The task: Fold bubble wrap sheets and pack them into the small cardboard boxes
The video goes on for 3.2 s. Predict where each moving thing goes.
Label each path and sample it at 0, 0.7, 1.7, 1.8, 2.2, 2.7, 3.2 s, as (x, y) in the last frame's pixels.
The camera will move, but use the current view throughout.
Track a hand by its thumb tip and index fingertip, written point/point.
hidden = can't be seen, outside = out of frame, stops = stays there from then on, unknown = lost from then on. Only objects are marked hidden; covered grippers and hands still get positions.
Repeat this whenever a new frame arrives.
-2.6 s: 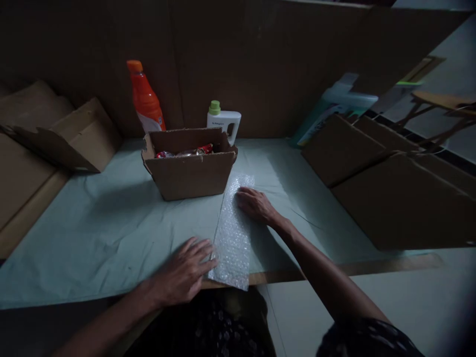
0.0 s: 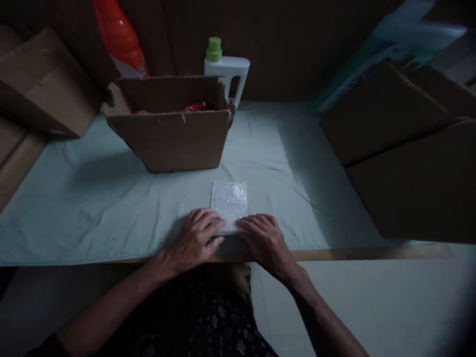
small cardboard box with shiny snack pack: (173, 127) (173, 127) (173, 127) (173, 127) (173, 127) (190, 123) (112, 143)
bubble wrap strip: (229, 206) (218, 223) (208, 127) (207, 116) (208, 127) hidden hidden
left hand: (222, 235)/(227, 223) (214, 229)/(214, 213) (135, 157)/(147, 149) (135, 155)/(146, 148) (136, 152)/(143, 141) (162, 155)/(146, 127) (105, 196)/(90, 183)
right hand: (241, 230)/(234, 226) (231, 234)/(227, 223) unknown

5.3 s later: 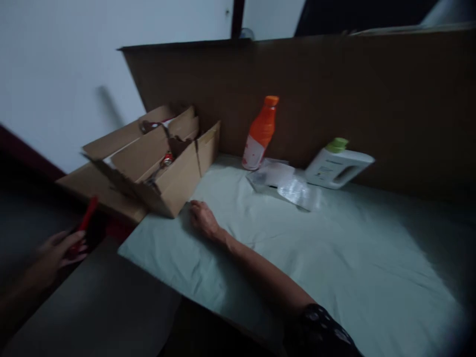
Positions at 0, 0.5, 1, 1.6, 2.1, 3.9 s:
smartphone in red case: (84, 224) (153, 277) (150, 330) (152, 329) (150, 308) (136, 311)
left hand: (85, 236)/(76, 234) (162, 289)/(138, 262) (137, 285)/(168, 275) (145, 286)/(170, 279) (139, 282)/(164, 273) unknown
right hand: (194, 216)/(187, 214) (152, 285)/(150, 270) (168, 316)/(168, 274) (188, 316)/(181, 281) (191, 317)/(190, 275) (186, 322)/(174, 313)

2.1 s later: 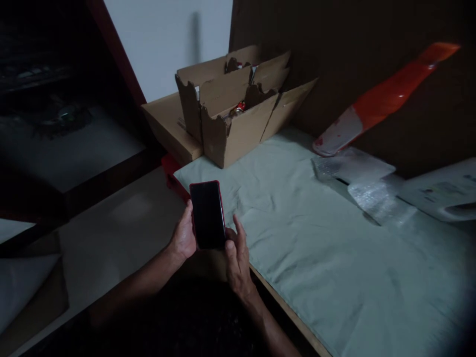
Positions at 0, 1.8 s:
right hand: (228, 239)/(230, 216) (223, 240)/(212, 232)

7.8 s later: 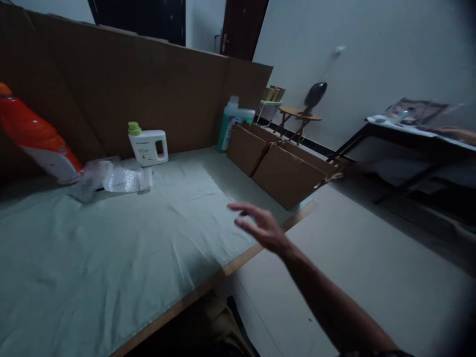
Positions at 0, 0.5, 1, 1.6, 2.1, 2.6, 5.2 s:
small cardboard box with tissue packs: (292, 176) (245, 194) (171, 224) (122, 230) (120, 203) (110, 211) (115, 192)
long bubble wrap sheet: (128, 179) (128, 179) (128, 179) (128, 179) (154, 178) (179, 176) hidden

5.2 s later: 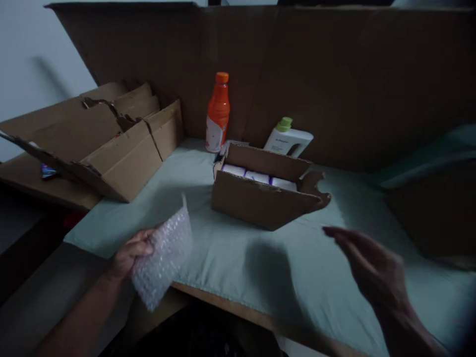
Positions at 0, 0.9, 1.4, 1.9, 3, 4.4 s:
bubble wrap sheet: (164, 256) (242, 257) (238, 257) (238, 257) (251, 271) (270, 170)
left hand: (156, 243)/(162, 243) (220, 253)/(224, 226) (206, 225)/(202, 200) (221, 215)/(217, 189) (212, 261)/(226, 251) (251, 155)/(252, 159)
right hand: (330, 232)/(320, 228) (263, 262)/(263, 240) (298, 252)/(297, 236) (286, 225)/(292, 209) (295, 269)/(289, 249) (314, 168)/(304, 173)

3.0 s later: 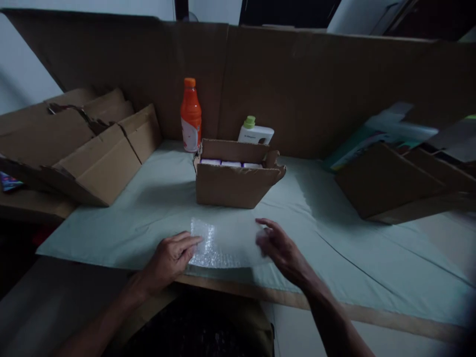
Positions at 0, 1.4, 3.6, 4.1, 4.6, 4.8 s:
small cardboard box with red bag: (394, 183) (394, 183) (394, 183) (394, 183) (364, 210) (346, 226)
bubble wrap sheet: (225, 244) (235, 159) (164, 119) hidden hidden hidden
left hand: (192, 242)/(204, 232) (218, 148)/(220, 151) (174, 176)/(165, 168) (193, 213)/(190, 201) (194, 211)/(191, 200) (198, 212)/(194, 197)
right hand: (261, 238)/(257, 224) (269, 154)/(263, 160) (167, 170)/(168, 164) (300, 187)/(302, 181) unknown

